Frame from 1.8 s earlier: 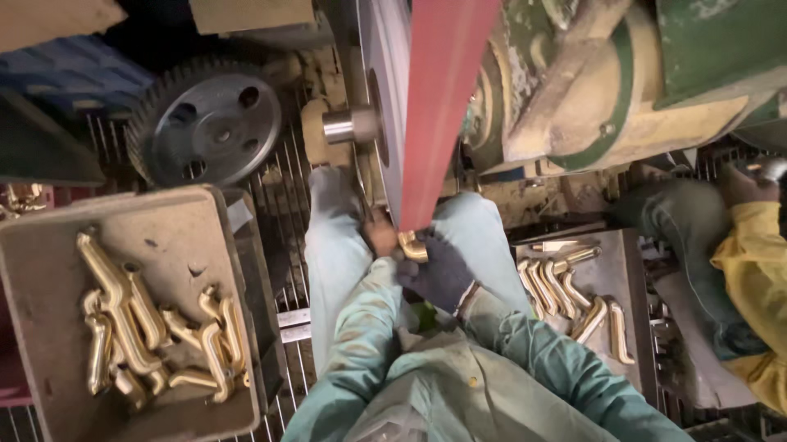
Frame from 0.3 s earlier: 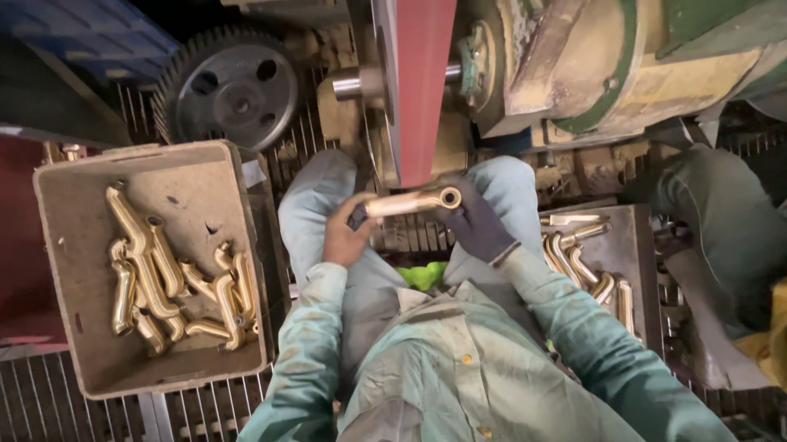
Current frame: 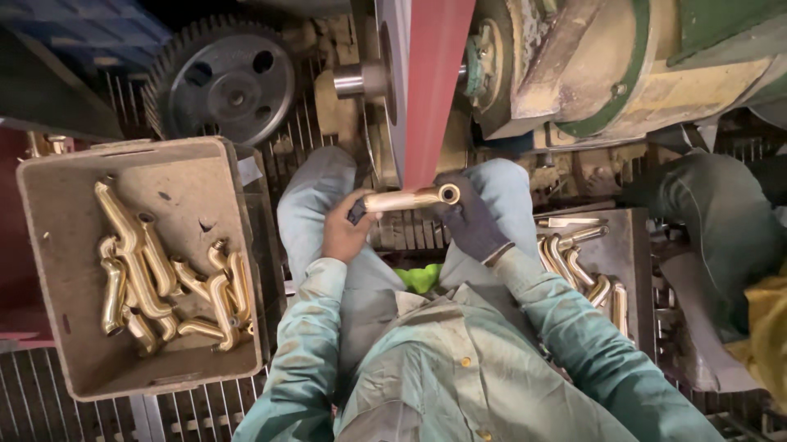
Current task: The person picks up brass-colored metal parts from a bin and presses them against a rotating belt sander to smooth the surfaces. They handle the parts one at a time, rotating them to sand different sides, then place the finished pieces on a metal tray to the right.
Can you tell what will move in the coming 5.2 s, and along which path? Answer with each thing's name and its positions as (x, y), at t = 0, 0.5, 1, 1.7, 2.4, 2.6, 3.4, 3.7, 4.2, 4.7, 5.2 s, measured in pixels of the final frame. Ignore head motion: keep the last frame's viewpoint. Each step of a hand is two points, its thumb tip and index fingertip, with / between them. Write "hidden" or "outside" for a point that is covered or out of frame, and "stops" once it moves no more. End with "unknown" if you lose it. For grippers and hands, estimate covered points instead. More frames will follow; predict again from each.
bent brass pipe: (411, 199) (402, 198) (395, 194) (404, 192) (422, 228) (424, 220) (429, 224) (423, 199) (424, 208) (418, 217) (423, 208)
small dark cloth pad: (357, 212) (354, 211) (354, 200) (356, 211) (374, 225) (310, 234) (400, 233) (399, 219) (404, 214) (403, 212) (404, 208)
left hand: (378, 215)/(369, 192) (379, 213)/(371, 197) (374, 196)/(376, 198) (380, 208)/(368, 185) (396, 241)/(378, 205) (334, 218)/(326, 212) (398, 205)/(412, 203) (395, 201)/(409, 198) (398, 196)/(406, 194) (396, 191)/(398, 188) (395, 190)/(401, 185)
right hand: (442, 205)/(443, 180) (440, 187)/(440, 178) (434, 195)/(428, 185) (444, 190)/(443, 173) (430, 260)/(441, 236) (435, 260)/(452, 236) (440, 260)/(447, 224) (436, 208)/(441, 184) (428, 247)/(433, 240) (422, 228)/(415, 234) (425, 253)/(430, 250)

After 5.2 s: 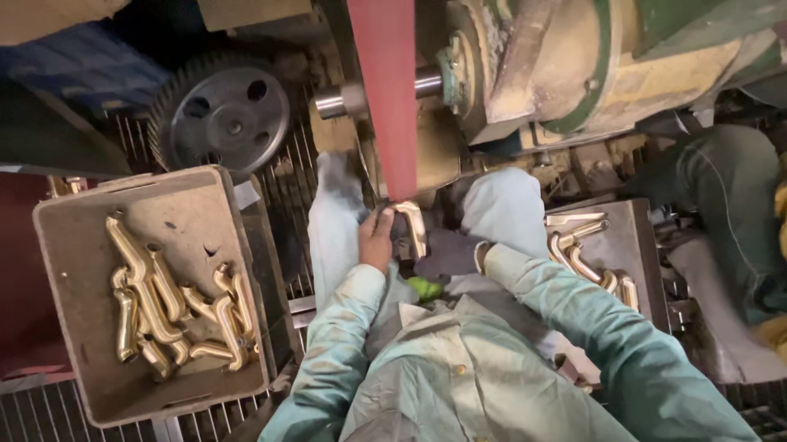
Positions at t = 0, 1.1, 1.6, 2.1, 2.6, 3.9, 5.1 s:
left hand: (388, 211)/(394, 205) (379, 208)/(388, 209) (376, 213)/(390, 225) (375, 205)/(384, 207) (374, 215)/(389, 228) (377, 206)/(389, 218) (370, 206)/(391, 221)
right hand: (420, 271)/(426, 267) (409, 239)/(407, 244) (426, 231)/(434, 215) (414, 255)/(422, 253) (431, 245)/(434, 223) (433, 237)/(437, 217) (436, 206)/(428, 198)

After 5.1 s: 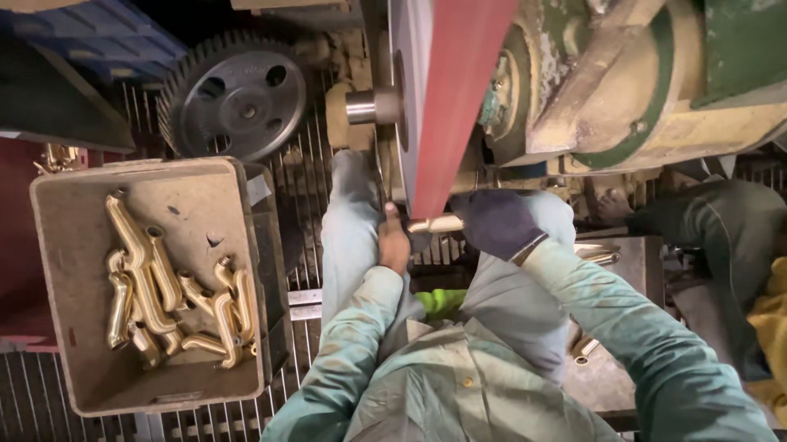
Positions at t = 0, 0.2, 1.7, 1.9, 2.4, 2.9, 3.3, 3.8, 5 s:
bent brass pipe: (437, 225) (448, 217) (461, 290) (480, 276) (572, 259) (593, 280) (583, 278) (598, 281) hidden
small dark cloth pad: (418, 239) (416, 239) (420, 239) (430, 243) (436, 259) (440, 259) (438, 258) (433, 250) (203, 298)
left hand: (390, 205)/(408, 222) (391, 209)/(407, 227) (414, 211)/(416, 218) (425, 223)/(431, 228) (444, 255)/(453, 245) (449, 278)/(452, 260) (448, 276)/(452, 264) (450, 264)/(454, 250) (216, 290)/(203, 290)
right hand: (464, 217)/(456, 207) (459, 235)/(455, 221) (465, 341)/(446, 280) (467, 324)/(459, 266) (541, 299)/(544, 276) (575, 293)/(576, 286) (563, 307)/(577, 300) (578, 282)/(579, 277) (443, 292)/(440, 269)

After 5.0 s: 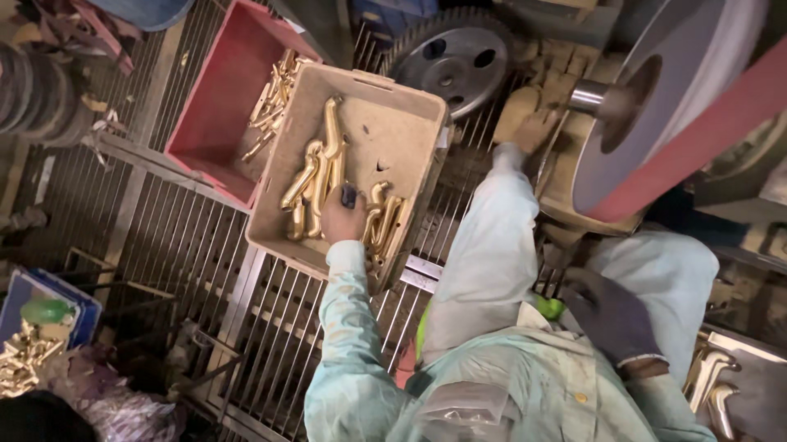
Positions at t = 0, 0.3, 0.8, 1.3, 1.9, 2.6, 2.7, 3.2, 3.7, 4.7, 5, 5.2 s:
bent brass pipe: (332, 128) (332, 128) (331, 125) (336, 145) (509, 223) (593, 280) (596, 288) (608, 275) (597, 250) (578, 252) (584, 250) (578, 254)
small dark cloth pad: (348, 196) (351, 202) (341, 183) (330, 164) (454, 259) (554, 242) (559, 237) (559, 258) hidden hidden hidden hidden
left hand: (361, 195)/(350, 190) (364, 203)/(353, 201) (347, 156)/(332, 144) (351, 153)/(337, 147) (474, 267)/(471, 238) (582, 255)/(582, 233) (589, 250)/(592, 235) (575, 228)/(593, 234) (567, 225)/(582, 232) (555, 213)/(568, 223) (552, 219)/(568, 227) (558, 213)/(569, 220)
right hand: (566, 293)/(571, 273) (563, 295)/(568, 273) (565, 295)/(569, 273) (566, 293)/(570, 272) (561, 282)/(543, 254) (571, 309)/(589, 300) (585, 303)/(582, 292) (586, 317)/(602, 270) (589, 276)/(597, 244) (578, 253)/(584, 239) (583, 260)/(584, 242) (562, 263)/(579, 247)

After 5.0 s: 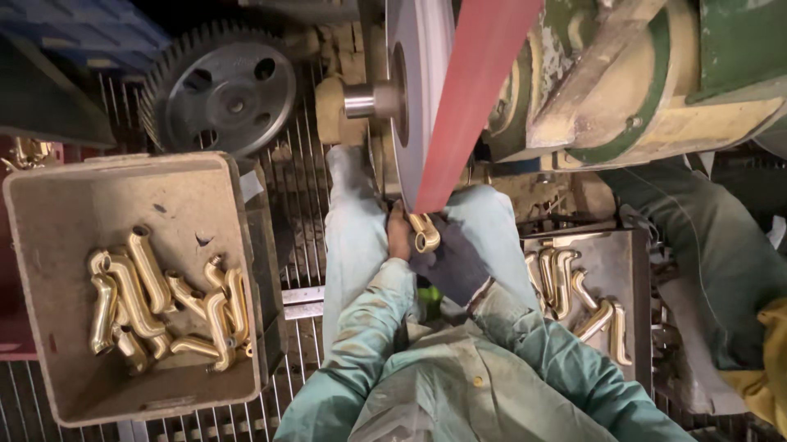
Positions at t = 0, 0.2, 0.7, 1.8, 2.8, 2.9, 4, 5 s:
left hand: (396, 197)/(412, 197) (399, 189)/(411, 190) (400, 196)/(413, 198) (393, 201)/(402, 196) (388, 184)/(408, 183) (388, 183)/(408, 182) (395, 182)/(408, 183) (413, 200)/(401, 195)
right hand: (415, 250)/(411, 232) (407, 253)/(414, 230) (410, 258)/(413, 233) (436, 244)/(415, 234) (421, 215)/(417, 217) (420, 216)/(417, 217) (415, 226)/(408, 222) (427, 223)/(413, 218)

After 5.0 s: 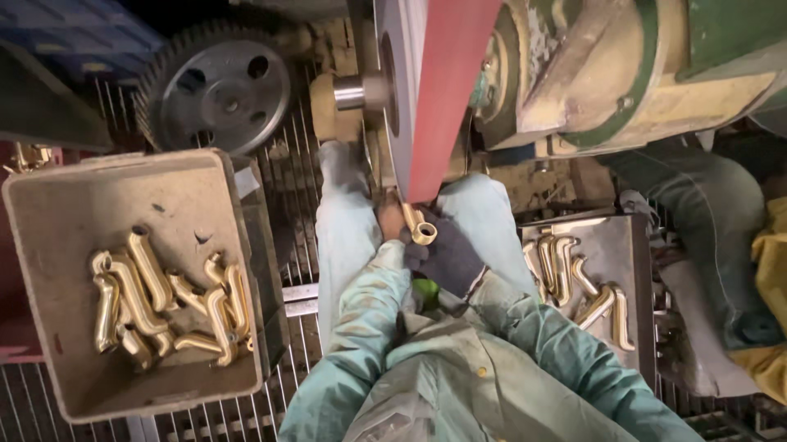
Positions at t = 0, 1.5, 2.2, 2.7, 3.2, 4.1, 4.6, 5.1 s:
bent brass pipe: (417, 222) (421, 228) (418, 232) (420, 232) (418, 232) (416, 230) (428, 244) (416, 241)
small dark cloth pad: hidden hidden hidden hidden hidden hidden (383, 264) (354, 252)
left hand: (414, 203)/(403, 199) (390, 189)/(395, 189) (391, 200)/(390, 198) (392, 193)/(390, 197) (387, 198)/(396, 201) (381, 197)/(388, 192) (372, 237)/(380, 221) (385, 256)/(377, 230)
right hand: (428, 225)/(414, 221) (418, 221)/(417, 219) (445, 236)/(424, 241) (426, 228)/(417, 223) (449, 231)/(420, 231) (411, 270)/(411, 248) (484, 257)/(462, 249) (457, 249)/(448, 226)

